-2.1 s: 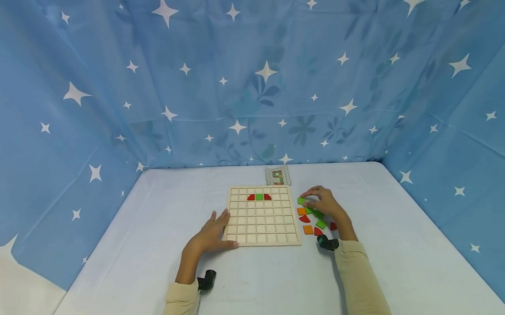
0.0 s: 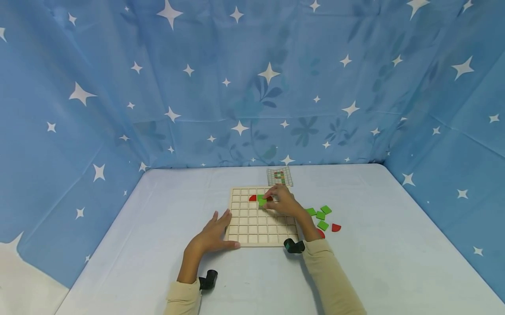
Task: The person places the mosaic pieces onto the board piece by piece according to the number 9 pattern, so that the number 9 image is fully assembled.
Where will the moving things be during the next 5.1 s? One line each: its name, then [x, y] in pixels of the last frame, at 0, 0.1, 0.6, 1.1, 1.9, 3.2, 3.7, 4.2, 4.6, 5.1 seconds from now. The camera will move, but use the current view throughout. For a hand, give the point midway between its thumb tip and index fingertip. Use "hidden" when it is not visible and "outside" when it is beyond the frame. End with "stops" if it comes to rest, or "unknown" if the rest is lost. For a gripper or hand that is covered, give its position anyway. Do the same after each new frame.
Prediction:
green square mosaic tile: [263, 203] [261, 203] [257, 204] stops
right hand: [267, 203] [266, 204] [261, 204] [258, 205] [257, 205] [258, 204] [258, 204] [265, 200] [283, 192] [314, 198]

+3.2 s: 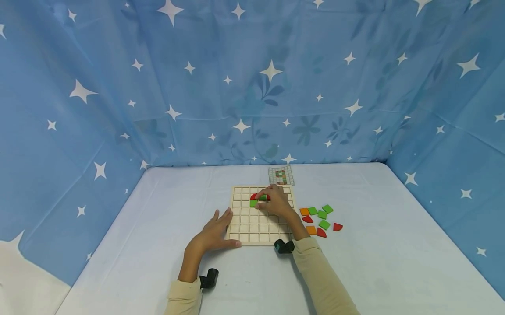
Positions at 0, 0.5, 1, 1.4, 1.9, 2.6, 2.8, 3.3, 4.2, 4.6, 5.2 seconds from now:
right hand: [259, 203] [259, 203] [266, 199] [285, 191] [316, 197] [324, 204] [328, 207] [332, 209] stops

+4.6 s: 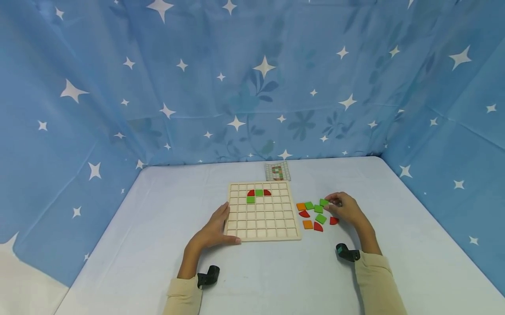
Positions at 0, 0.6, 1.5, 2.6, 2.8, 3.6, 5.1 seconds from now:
green square mosaic tile: [324, 202] [322, 202] [311, 199] [280, 198] [275, 198] [268, 200] [268, 200]
right hand: [330, 204] [329, 204] [317, 199] [284, 198] [279, 198] [273, 201] [272, 200]

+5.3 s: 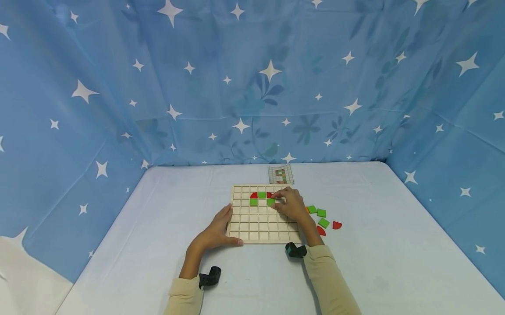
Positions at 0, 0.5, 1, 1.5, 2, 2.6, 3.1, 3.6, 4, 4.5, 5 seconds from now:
right hand: [276, 202] [277, 202] [277, 202] [277, 202] [283, 199] [295, 198] [312, 198] [314, 212] [313, 218] stops

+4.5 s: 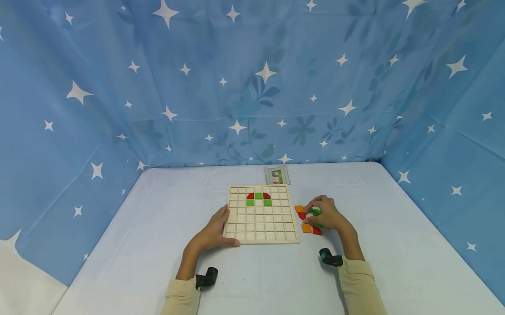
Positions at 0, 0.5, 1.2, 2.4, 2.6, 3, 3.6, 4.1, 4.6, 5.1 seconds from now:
red quarter-circle mosaic tile: [302, 215] [302, 215] [295, 212] [264, 211] [261, 212] [255, 210] [252, 209] stops
right hand: [308, 218] [307, 218] [301, 213] [269, 213] [265, 213] [260, 213] [256, 211] stops

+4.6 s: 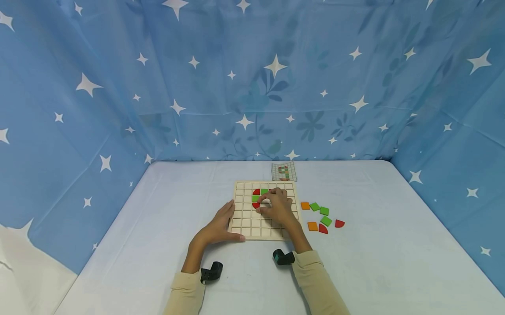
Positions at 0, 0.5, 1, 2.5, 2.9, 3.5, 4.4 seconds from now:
right hand: [261, 206] [262, 206] [262, 206] [279, 200] [300, 197] [318, 205] [319, 206]

